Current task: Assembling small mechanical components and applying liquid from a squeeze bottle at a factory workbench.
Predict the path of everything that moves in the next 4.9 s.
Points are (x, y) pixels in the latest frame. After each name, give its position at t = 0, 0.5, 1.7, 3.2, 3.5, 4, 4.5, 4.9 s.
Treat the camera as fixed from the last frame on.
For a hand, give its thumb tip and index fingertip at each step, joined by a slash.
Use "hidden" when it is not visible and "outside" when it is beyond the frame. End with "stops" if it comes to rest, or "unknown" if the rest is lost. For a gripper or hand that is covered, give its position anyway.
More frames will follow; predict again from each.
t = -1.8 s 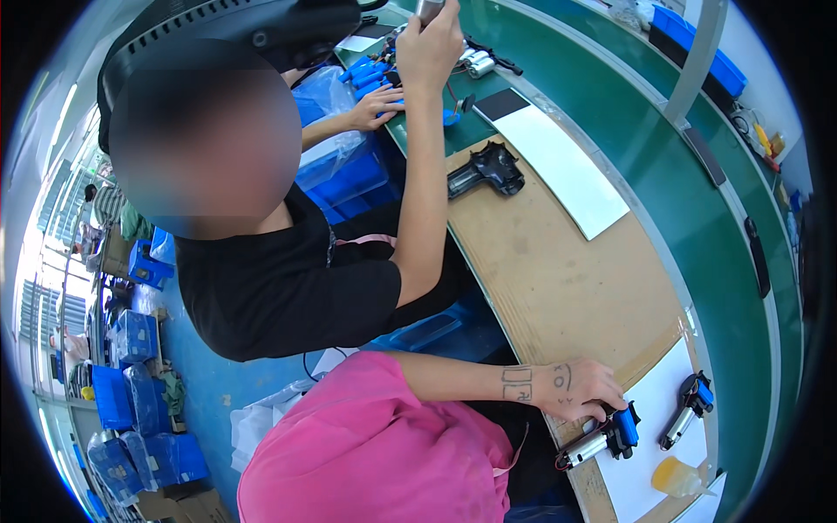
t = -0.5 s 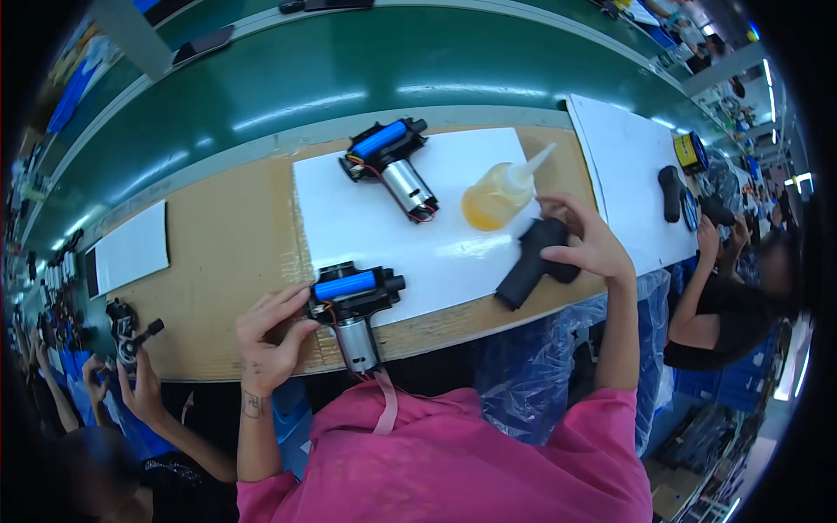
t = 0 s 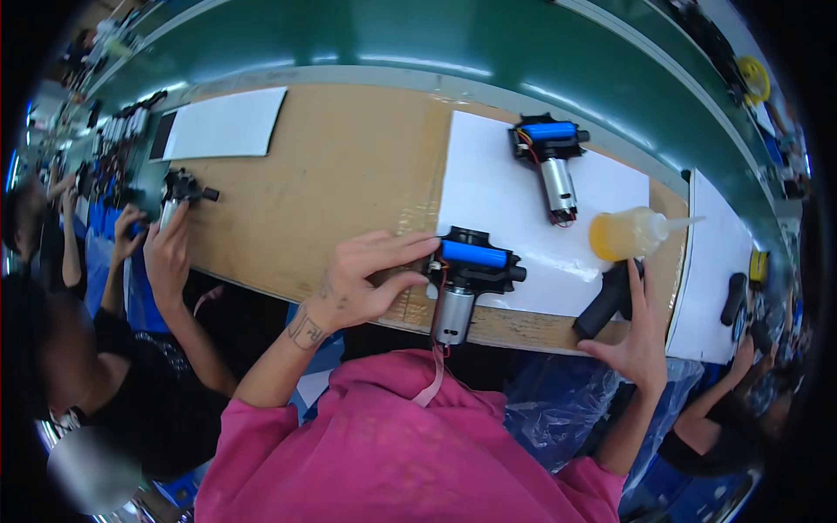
black massage gun shell: (609, 298) (574, 336) (506, 295) (464, 269) (479, 254) (461, 317) (499, 236) (489, 273)
left hand: (416, 277)/(433, 237) (427, 277)/(444, 237) (430, 285)/(445, 248) (448, 341)/(466, 332) (393, 224)/(480, 299) (458, 247)/(487, 279) (463, 299)/(450, 263) (490, 318)/(440, 285)
right hand: (588, 346)/(634, 259) (565, 391)/(586, 285) (489, 362)/(456, 250) (513, 295)/(477, 277) (493, 366)/(490, 276) (396, 280)/(419, 292) (530, 259)/(514, 227) (544, 240)/(504, 227)

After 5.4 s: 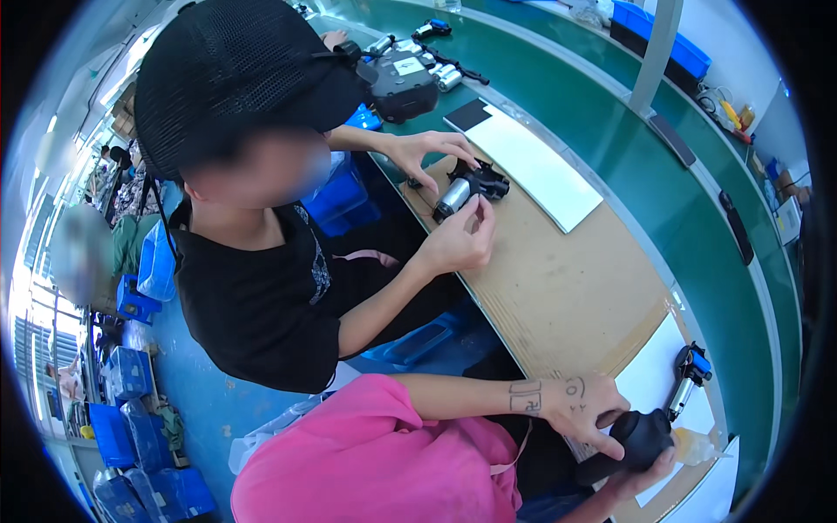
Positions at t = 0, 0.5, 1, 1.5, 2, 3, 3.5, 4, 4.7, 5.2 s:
black massage gun shell: (634, 442) outside (678, 512) stops
motor assembly with blue battery: (689, 375) (689, 375) (689, 375) (689, 375) (689, 375) (689, 375) (689, 375) (692, 374) (632, 384) (622, 389)
left hand: (618, 448)/(602, 422) (603, 389)/(597, 389) (609, 406)/(626, 397) (636, 494)/(625, 514) (636, 487)/(623, 506) (604, 354)/(623, 323) (587, 347)/(587, 339) (659, 433)/(681, 410) (592, 428)/(610, 412) (588, 435)/(603, 412)
right hand: (670, 458)/(668, 432) outside/(691, 522) outside outside outside outside (690, 490)/(710, 483) (654, 461)/(682, 454) (693, 447)/(719, 444) (693, 445)/(719, 440)

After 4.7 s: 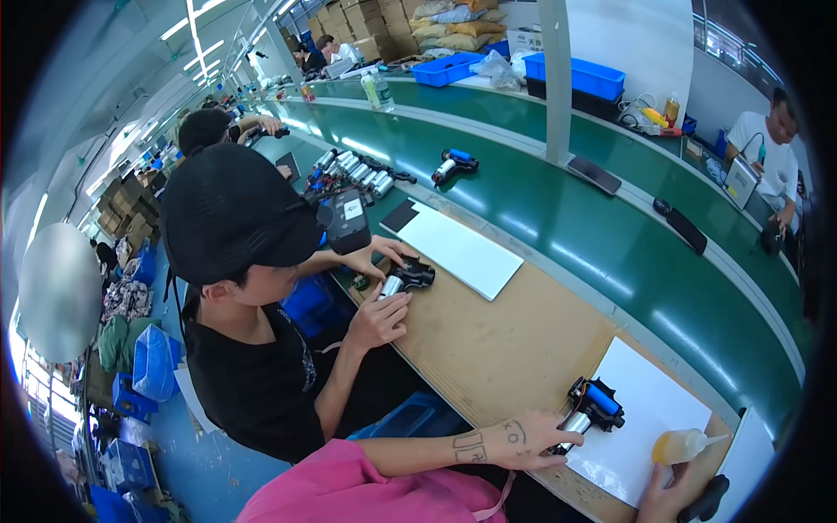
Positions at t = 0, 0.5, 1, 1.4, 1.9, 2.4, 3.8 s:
motor assembly with blue battery: (588, 409) (579, 417) (577, 421) stops
left hand: (562, 459)/(577, 440) (559, 465)/(570, 442) (556, 419)/(578, 388) (557, 414)/(576, 386) (554, 419)/(574, 393) (556, 416)/(575, 388) (551, 421)/(571, 395)
right hand: (674, 441)/(706, 426) (671, 440)/(703, 423) (668, 444)/(707, 421) (671, 444)/(706, 423) (674, 435)/(697, 418) (675, 450)/(692, 437) outside

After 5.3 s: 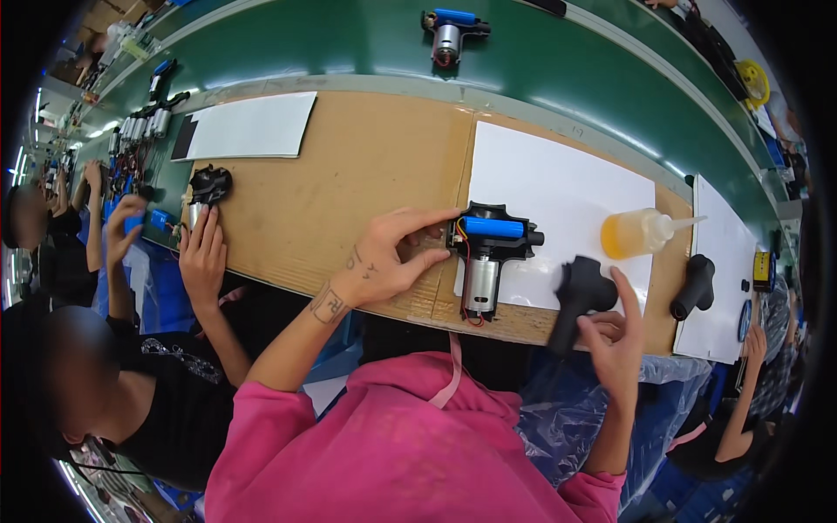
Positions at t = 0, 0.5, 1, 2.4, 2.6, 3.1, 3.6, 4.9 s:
black massage gun shell: (579, 298) (560, 295) (508, 270) (488, 254) (488, 254) (488, 254) (488, 254) (509, 314)
motor assembly with blue battery: (452, 33) (452, 33) (452, 33) (452, 33) (580, 47) (351, 86) (354, 132) (354, 132)
left hand: (442, 254)/(455, 211) (449, 249)/(469, 206) (451, 252)/(465, 208) (377, 251)/(372, 239) (371, 242)/(368, 234) (379, 236)/(378, 229) (379, 237)/(377, 228) (525, 361)/(517, 346)
right hand: (571, 335)/(607, 275) (550, 357)/(556, 263) (519, 336)/(502, 226) (532, 120)/(545, 88) (591, 83)/(610, 66) (410, 107)/(403, 67) (442, 188)/(439, 142) (541, 269)/(522, 247)

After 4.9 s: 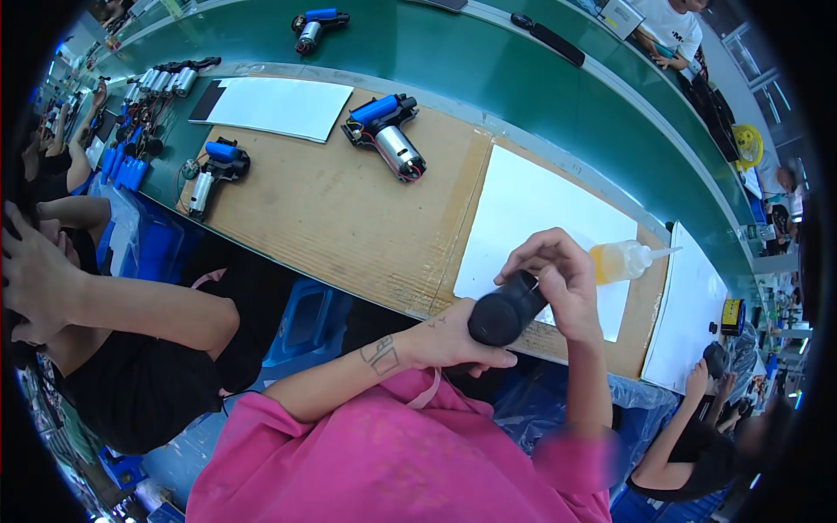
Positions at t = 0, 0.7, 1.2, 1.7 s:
black massage gun shell: (507, 311) (511, 308) (491, 289) (470, 297)
left hand: (514, 361)/(505, 348) (517, 347)/(504, 343) (504, 316)/(495, 306) (479, 337)/(467, 272)
right hand: (543, 271)/(523, 255) (538, 246)/(515, 277) (512, 280)/(503, 264) (470, 332)/(514, 289)

